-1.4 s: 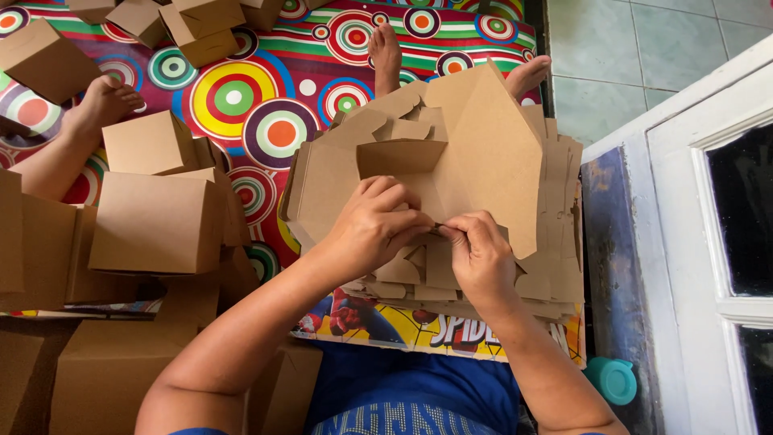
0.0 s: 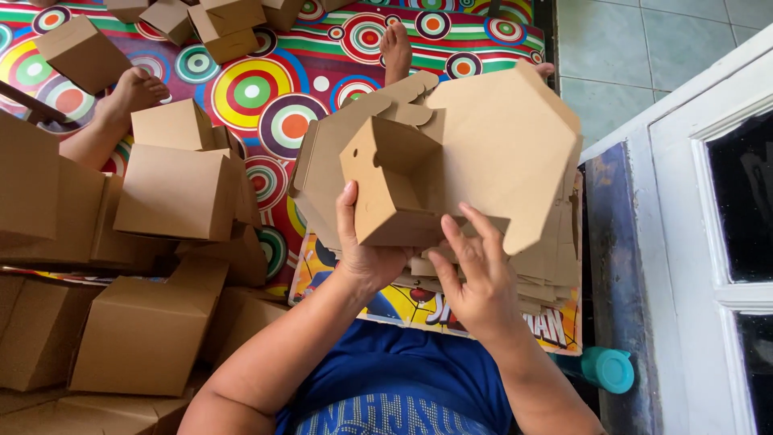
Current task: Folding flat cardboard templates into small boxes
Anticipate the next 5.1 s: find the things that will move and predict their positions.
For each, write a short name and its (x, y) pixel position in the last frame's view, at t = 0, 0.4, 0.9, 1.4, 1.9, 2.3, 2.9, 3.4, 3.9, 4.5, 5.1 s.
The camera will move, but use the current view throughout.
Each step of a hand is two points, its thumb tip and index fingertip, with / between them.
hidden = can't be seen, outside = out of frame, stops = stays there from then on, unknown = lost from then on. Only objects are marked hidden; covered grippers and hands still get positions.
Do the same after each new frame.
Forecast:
brown cardboard box with round hole: (435, 175) (454, 214) (428, 226) (403, 239) (414, 270) (428, 293) (418, 306) (431, 315) (430, 314) (424, 317) (422, 317)
left hand: (350, 184)/(400, 181) (354, 206)/(405, 212) (368, 215)/(411, 226) (364, 223)/(416, 236) (397, 296)/(369, 211) (432, 362)/(387, 273) (417, 365)/(381, 294) (423, 381)/(404, 314) (431, 373)/(380, 297) (408, 332)/(350, 263) (433, 364)/(362, 251)
right hand: (437, 255)/(445, 217) (547, 259)/(603, 240) (451, 271)/(467, 243) (430, 288)/(473, 245) (487, 340)/(482, 267) (494, 275)/(489, 249) (486, 300)/(451, 296) (473, 301)/(474, 253) (494, 319)/(489, 253) (434, 356)/(474, 260) (440, 348)/(468, 269)

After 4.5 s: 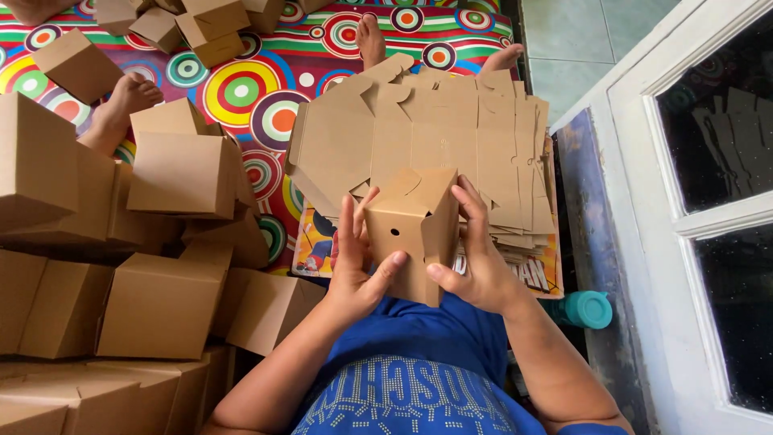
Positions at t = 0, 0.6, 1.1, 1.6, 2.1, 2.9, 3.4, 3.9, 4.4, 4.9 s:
brown cardboard box with round hole: (413, 232) (411, 240) (411, 240) (413, 235) (291, 147) (136, 152) (119, 162) (243, 228) stops
left hand: (401, 255)/(345, 194) (425, 280)/(355, 188) (405, 284)/(352, 198) (411, 286)/(353, 203) (275, 182)/(217, 179) (143, 172)/(159, 164) (151, 173)/(101, 225) (217, 172)/(112, 205) (258, 170)/(155, 172) (264, 218)/(265, 199)
right hand: (425, 270)/(453, 185) (431, 267)/(450, 200) (426, 276)/(442, 210) (408, 275)/(442, 215) (454, 254)/(464, 219) (445, 270)/(440, 249) (446, 275)/(440, 252) (471, 233)/(472, 221) (462, 209)/(457, 202) (469, 211)/(464, 206)

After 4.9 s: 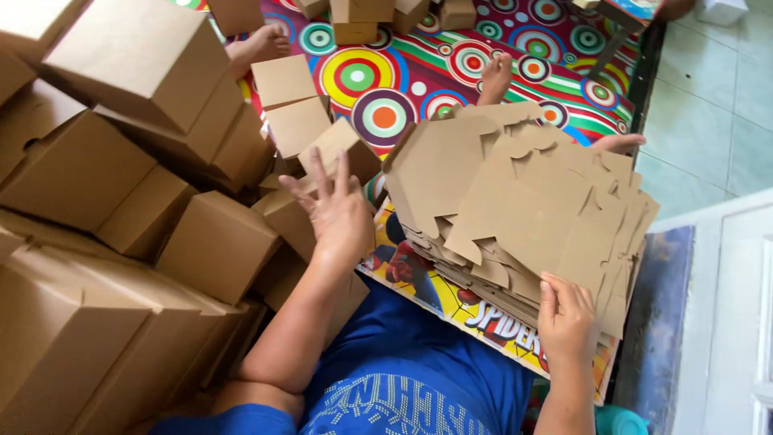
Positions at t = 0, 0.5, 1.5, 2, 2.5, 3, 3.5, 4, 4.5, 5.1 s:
brown cardboard box template with notch: (517, 211) (523, 232) (505, 228) (509, 228) (531, 227) (547, 226) (558, 219) (564, 224) (566, 231) (561, 240)
left hand: (350, 207)/(357, 190) (452, 316)/(501, 264) (515, 274)/(508, 270) (522, 282)/(516, 281) (543, 275)/(554, 269) (497, 260)/(498, 242) (530, 265)/(534, 254) (522, 277)/(517, 266) (525, 285)/(525, 275) (527, 329)/(500, 281)
right hand: (547, 285)/(543, 278) (543, 303)/(542, 297) (577, 305)/(593, 304) (561, 290)/(569, 293) (563, 283)/(574, 280) (591, 294)/(598, 294) (567, 285)/(577, 283) (560, 289)/(566, 289) (553, 291)/(554, 289) (548, 308)/(542, 294)

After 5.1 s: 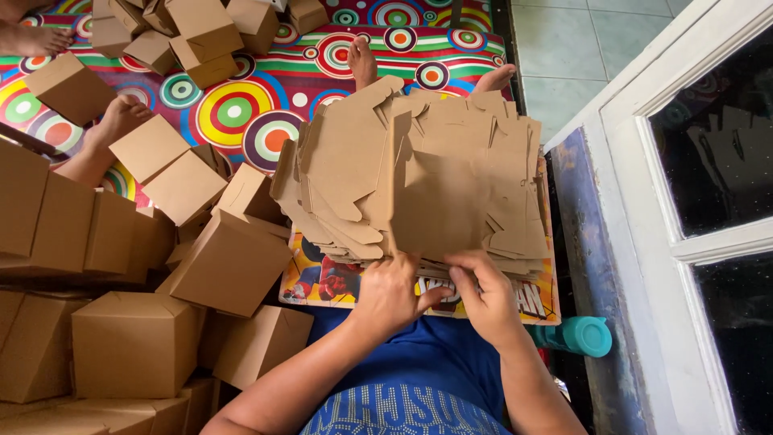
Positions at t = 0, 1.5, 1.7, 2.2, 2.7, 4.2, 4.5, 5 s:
brown cardboard box template with notch: (437, 199) (421, 181) (422, 182) (421, 181) (433, 167) (433, 174) (443, 170) (442, 173)
left hand: (449, 292)/(416, 256) (402, 275)/(401, 264) (389, 268)/(392, 251) (376, 265)/(389, 259) (359, 227)/(364, 227) (405, 240)/(406, 238) (400, 277)/(403, 249) (414, 227)/(401, 224)
right hand: (457, 265)/(447, 254) (452, 268)/(472, 213) (468, 255)/(488, 206) (479, 234)/(452, 233) (478, 225)/(468, 225) (443, 231)/(424, 222) (447, 221)/(447, 216) (439, 221)/(439, 221)

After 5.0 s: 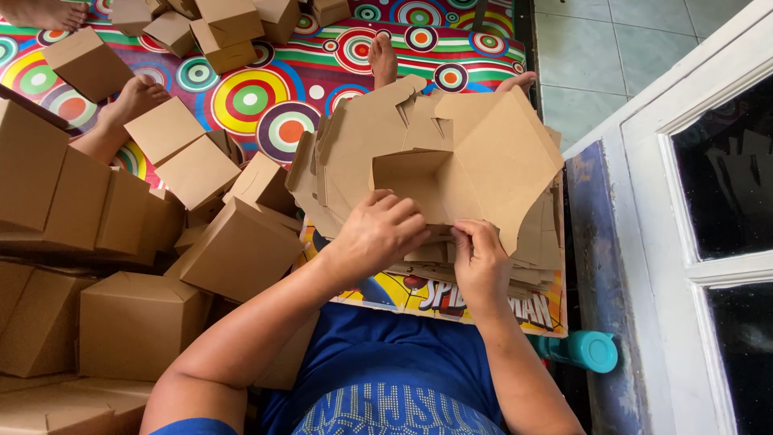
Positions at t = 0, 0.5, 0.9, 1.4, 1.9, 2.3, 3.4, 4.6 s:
brown cardboard box template with notch: (461, 179) (465, 179) (454, 182) (452, 186) (475, 206) (438, 202) (412, 224) (423, 274)
left hand: (429, 232)/(416, 227) (422, 235)/(412, 233) (419, 244)/(418, 241) (436, 276)/(437, 212) (384, 224)/(434, 215) (345, 213)/(399, 211) (378, 226)/(424, 237) (413, 337)/(380, 250)
right hand: (454, 227)/(455, 227) (455, 231)/(458, 231) (444, 233)/(445, 236) (446, 238)/(440, 233) (472, 260)/(468, 255) (537, 294)/(541, 281) (434, 275)/(494, 234) (497, 258)/(460, 253)

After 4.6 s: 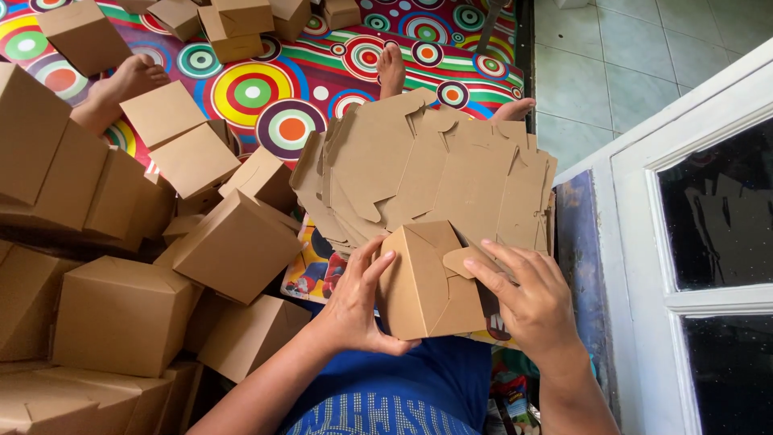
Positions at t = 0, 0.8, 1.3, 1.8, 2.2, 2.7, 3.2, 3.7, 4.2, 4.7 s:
brown cardboard box template with notch: (432, 280) (438, 280) (426, 290) (439, 298) (438, 298) (427, 287) (414, 294) (419, 285) (424, 289) (434, 279)
left hand: (415, 342)/(394, 253) (420, 345)/(403, 254) (401, 319)/(396, 230) (414, 343)/(409, 253) (425, 362)/(413, 272) (416, 310)/(426, 275) (431, 339)/(408, 255) (434, 342)/(421, 259) (429, 346)/(419, 254) (443, 345)/(404, 230)
right hand: (505, 270)/(471, 262) (485, 288)/(493, 228) (440, 335)/(458, 239) (484, 356)/(473, 281) (482, 369)/(486, 282) (444, 317)/(458, 262) (439, 317)/(448, 259) (434, 324)/(446, 264) (435, 320)/(451, 263) (415, 318)/(479, 246)

